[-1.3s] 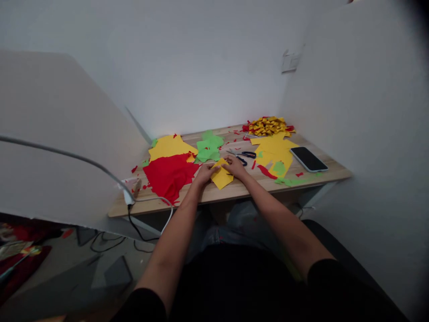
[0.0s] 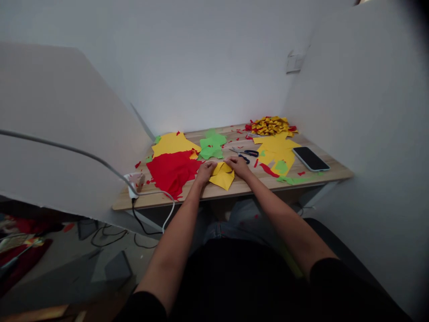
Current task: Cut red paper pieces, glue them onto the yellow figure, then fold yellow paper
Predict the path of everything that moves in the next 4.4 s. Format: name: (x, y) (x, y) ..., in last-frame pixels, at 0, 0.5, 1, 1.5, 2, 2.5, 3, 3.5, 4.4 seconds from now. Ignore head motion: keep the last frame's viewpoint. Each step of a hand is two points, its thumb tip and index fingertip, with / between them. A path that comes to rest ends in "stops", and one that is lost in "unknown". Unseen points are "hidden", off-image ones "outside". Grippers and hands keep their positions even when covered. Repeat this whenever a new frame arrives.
left hand: (218, 163)/(219, 165) (220, 164)/(220, 167) (220, 165)/(220, 169) (219, 164)/(219, 166) (220, 164)/(220, 167) (223, 170)/(220, 162) (220, 166)/(220, 168) stops
right hand: (226, 161)/(224, 165) (223, 165)/(224, 167) (225, 161)/(225, 168) (224, 164)/(225, 167) (224, 166)/(225, 169) (224, 164)/(225, 168) (223, 164)/(225, 168) stops

